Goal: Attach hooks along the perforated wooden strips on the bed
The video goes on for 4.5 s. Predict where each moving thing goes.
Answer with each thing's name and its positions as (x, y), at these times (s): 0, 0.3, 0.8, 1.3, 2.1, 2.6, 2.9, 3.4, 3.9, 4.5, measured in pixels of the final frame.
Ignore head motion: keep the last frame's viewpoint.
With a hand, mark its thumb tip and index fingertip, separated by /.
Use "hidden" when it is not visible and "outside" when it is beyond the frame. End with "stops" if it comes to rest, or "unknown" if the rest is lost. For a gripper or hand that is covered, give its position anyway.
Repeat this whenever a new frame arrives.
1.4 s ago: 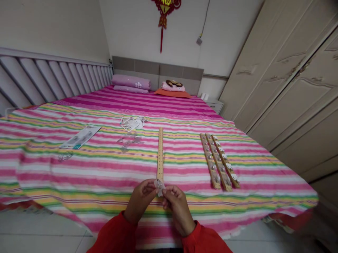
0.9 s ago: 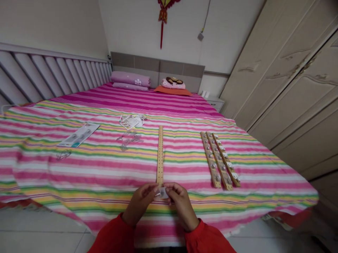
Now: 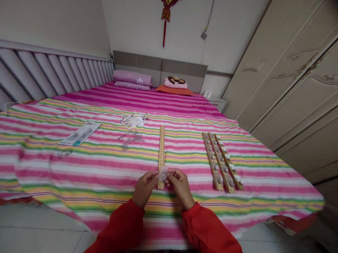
left hand: (160, 175)/(161, 174) (159, 173)/(158, 173) (160, 173)/(158, 175) (161, 172)/(158, 175) (161, 167)/(157, 175) (162, 167)/(155, 174) (161, 168)/(155, 174) (161, 170)/(156, 176) (126, 152)/(125, 144) (126, 149)/(127, 147)
right hand: (166, 173)/(167, 173) (167, 171)/(167, 171) (165, 171)/(165, 171) (164, 171)/(165, 171) (164, 174)/(166, 179) (163, 176)/(165, 180) (162, 177)/(165, 180) (159, 178)/(165, 180) (169, 181)/(169, 183) (174, 178)/(173, 182)

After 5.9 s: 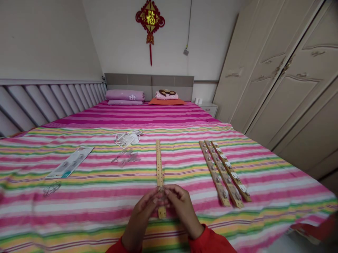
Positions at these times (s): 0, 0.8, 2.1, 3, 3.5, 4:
clear adhesive hook: (161, 194) (161, 183) stops
clear adhesive hook: hidden hidden hidden hidden (117, 164) (123, 167)
left hand: (159, 198)/(158, 189) (161, 182)/(157, 183) (159, 183)/(159, 176) (160, 186)/(160, 178) (125, 162)/(121, 163) (126, 167)/(124, 168)
right hand: (166, 190)/(164, 188) (164, 176)/(164, 177) (163, 177)/(164, 174) (163, 187)/(161, 175) (167, 178)/(166, 173) (168, 177)/(166, 173)

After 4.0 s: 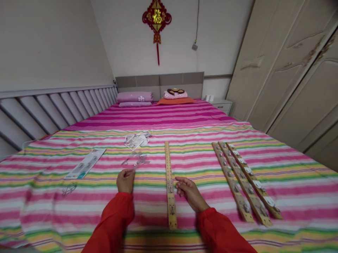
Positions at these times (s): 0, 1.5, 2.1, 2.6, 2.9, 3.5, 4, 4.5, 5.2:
clear adhesive hook: (132, 170) (172, 200) (171, 176) (170, 174) (169, 173) (169, 174) (169, 175) (169, 174) (171, 187)
left hand: (135, 170)/(133, 171) (169, 201)/(173, 202) (171, 177)/(168, 175) (170, 173)/(166, 173) (169, 173)/(166, 173) (168, 174)/(166, 170) (169, 176)/(169, 169) (170, 176)/(172, 171) (160, 179)/(161, 176)
right hand: (178, 183)/(176, 178) (175, 198)/(172, 194) (174, 174)/(175, 172) (171, 172)/(172, 171) (171, 174)/(171, 172) (171, 174)/(171, 170) (171, 175)/(167, 168) (171, 174)/(168, 167) (173, 185)/(172, 176)

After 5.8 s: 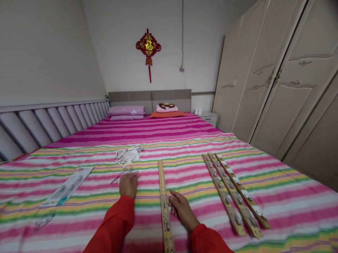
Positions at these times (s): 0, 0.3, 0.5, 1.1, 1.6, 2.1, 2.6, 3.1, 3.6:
clear adhesive hook: (129, 174) (144, 185) (153, 187) (161, 191) (165, 199) (166, 199) (163, 194) (163, 184) (163, 187)
left hand: (137, 176)/(138, 175) (143, 183)/(142, 182) (150, 186)/(149, 185) (157, 193)/(157, 189) (165, 202)/(166, 200) (159, 200)/(160, 199) (163, 199)/(161, 199) (162, 183)/(160, 185) (161, 187)/(161, 188)
right hand: (170, 195)/(169, 191) (171, 194)/(170, 191) (172, 194)/(170, 193) (167, 193)/(166, 188) (163, 200)/(165, 190) (168, 193)/(168, 191) (165, 190)/(166, 186) (165, 181)/(164, 180) (165, 184)/(164, 183)

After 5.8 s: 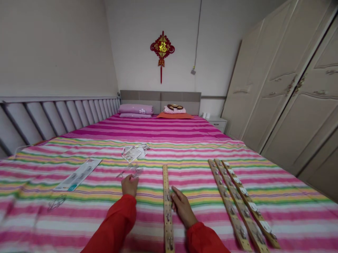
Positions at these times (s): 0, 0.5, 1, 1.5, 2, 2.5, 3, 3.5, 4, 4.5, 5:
clear adhesive hook: hidden (144, 177) (163, 188) (170, 193) (171, 193) (169, 192) (169, 182) (167, 180) (167, 182) stops
right hand: (172, 193)/(171, 186) (174, 191)/(172, 187) (173, 195)/(172, 191) (173, 192)/(171, 191) (175, 191)/(175, 194) (174, 189)/(173, 189) (171, 178)/(172, 177) (169, 180)/(170, 180) (169, 182)/(169, 180) (169, 183)/(168, 181) (168, 183)/(165, 178)

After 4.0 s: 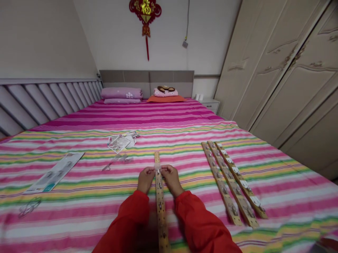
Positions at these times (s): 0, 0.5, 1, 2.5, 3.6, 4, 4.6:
clear adhesive hook: (158, 170) (158, 170) (158, 171) (160, 178) hidden hidden hidden
clear adhesive hook: (107, 167) (107, 167) (107, 167) hidden (163, 176) stops
right hand: (160, 170)/(160, 168) (160, 171)/(160, 169) (160, 171)/(156, 166) (163, 175)/(164, 169) (165, 179)/(165, 171) (169, 175)/(168, 175) (169, 176)/(170, 175)

